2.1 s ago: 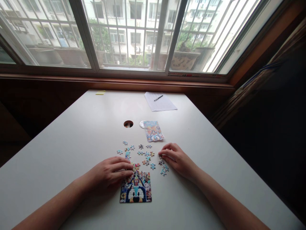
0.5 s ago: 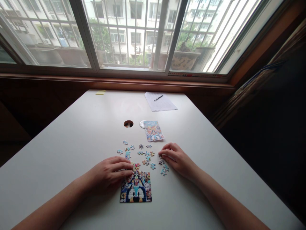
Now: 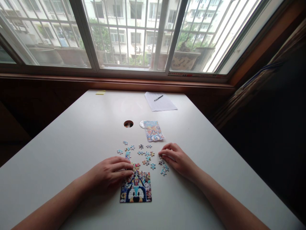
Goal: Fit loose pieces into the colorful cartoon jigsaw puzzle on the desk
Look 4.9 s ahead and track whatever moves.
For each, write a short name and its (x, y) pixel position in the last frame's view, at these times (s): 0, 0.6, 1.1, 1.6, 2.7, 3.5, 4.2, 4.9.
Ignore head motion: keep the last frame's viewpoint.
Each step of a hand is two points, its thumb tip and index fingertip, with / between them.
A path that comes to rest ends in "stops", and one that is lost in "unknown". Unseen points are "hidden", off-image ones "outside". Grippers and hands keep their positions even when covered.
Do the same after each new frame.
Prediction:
left hand: (124, 178)/(134, 175) (124, 178)/(134, 174) (124, 178)/(134, 175) (124, 178)/(134, 174) (124, 179)/(135, 175) (124, 178)/(134, 175) (124, 179)/(134, 176) (121, 171)/(131, 169)
right hand: (165, 156)/(159, 155) (164, 156)/(159, 155) (164, 156)/(159, 155) (165, 156)/(159, 155) (165, 157)/(159, 155) (162, 159)/(156, 152) (156, 169)/(148, 160) (152, 170)/(146, 160)

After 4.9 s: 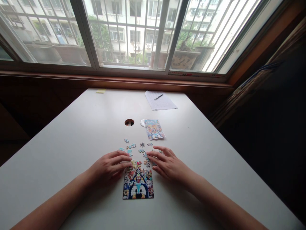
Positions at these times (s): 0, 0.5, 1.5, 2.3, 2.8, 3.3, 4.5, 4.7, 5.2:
light blue jigsaw piece: (145, 155) (137, 158) (134, 155) stops
right hand: (154, 167)/(147, 157) (141, 168)/(136, 159) (138, 169)/(134, 160) (141, 159)/(135, 156) (136, 157)/(134, 154) (138, 154)/(137, 152) (135, 156)/(134, 153) (137, 155)/(136, 150) (139, 157)/(135, 158)

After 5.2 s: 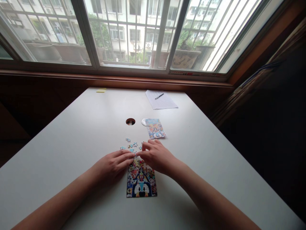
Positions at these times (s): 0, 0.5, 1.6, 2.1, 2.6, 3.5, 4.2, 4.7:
left hand: (125, 166)/(136, 162) (126, 166)/(135, 163) (118, 156)/(118, 163) (118, 156)/(118, 163) (118, 155)/(118, 163) stops
right hand: (142, 156)/(137, 157) (142, 158)/(137, 158) (175, 142)/(177, 145) (177, 147)/(180, 148) (178, 147)/(180, 148) (178, 148)/(180, 148) (176, 151)/(177, 152) (175, 152)/(175, 153)

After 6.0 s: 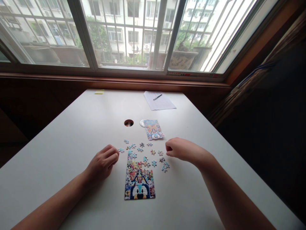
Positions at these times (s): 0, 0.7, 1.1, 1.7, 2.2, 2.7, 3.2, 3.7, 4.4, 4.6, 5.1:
pale blue patterned jigsaw piece: (140, 149) (140, 149) (140, 149) (140, 149) (140, 149) (140, 149) (139, 150) (140, 153) (139, 155) stops
left hand: (114, 157)/(113, 166) (114, 156)/(113, 165) (114, 156)/(113, 165) (114, 157)/(114, 165) (114, 156)/(113, 166) (116, 157)/(118, 164) (120, 164)/(131, 162) (123, 166)/(133, 161) stops
right hand: (171, 154)/(172, 156) (172, 153)/(173, 156) (170, 151)/(171, 153) (169, 150)/(169, 152) (170, 150)/(170, 153) (148, 149)/(146, 149) (142, 150)/(142, 150) (144, 152)/(142, 151) (143, 154)/(142, 153) (142, 155)/(142, 154) (141, 157)/(141, 154)

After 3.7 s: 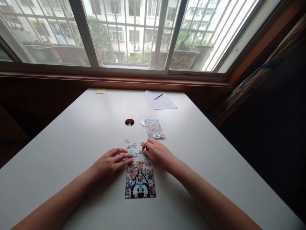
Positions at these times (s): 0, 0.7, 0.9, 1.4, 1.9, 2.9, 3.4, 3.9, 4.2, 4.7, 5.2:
left hand: (124, 165)/(134, 160) (125, 165)/(134, 160) (125, 165)/(135, 160) (125, 165)/(134, 160) (125, 166)/(135, 160) (125, 166)/(135, 161) (123, 164)/(132, 161) (115, 156)/(117, 161) (113, 153)/(112, 160) (110, 151)/(110, 159) (109, 151)/(109, 160)
right hand: (144, 151)/(143, 151) (144, 153)/(142, 152) (143, 154)/(143, 153) (142, 156)/(142, 153) (143, 156)/(140, 158) (145, 157)/(143, 158) (148, 149)/(145, 150) (163, 131)/(160, 132) (169, 127)/(165, 129) stops

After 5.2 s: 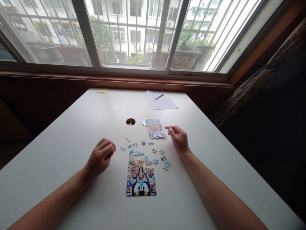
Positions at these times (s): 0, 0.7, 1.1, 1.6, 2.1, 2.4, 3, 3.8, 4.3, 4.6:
left hand: (110, 149)/(111, 158) (111, 149)/(110, 157) (111, 148)/(111, 157) (110, 146)/(110, 155) (109, 147)/(109, 154) (108, 147)/(109, 154) (106, 146)/(107, 152) (111, 145)/(116, 143) (121, 147)/(125, 139) (126, 143)/(130, 137)

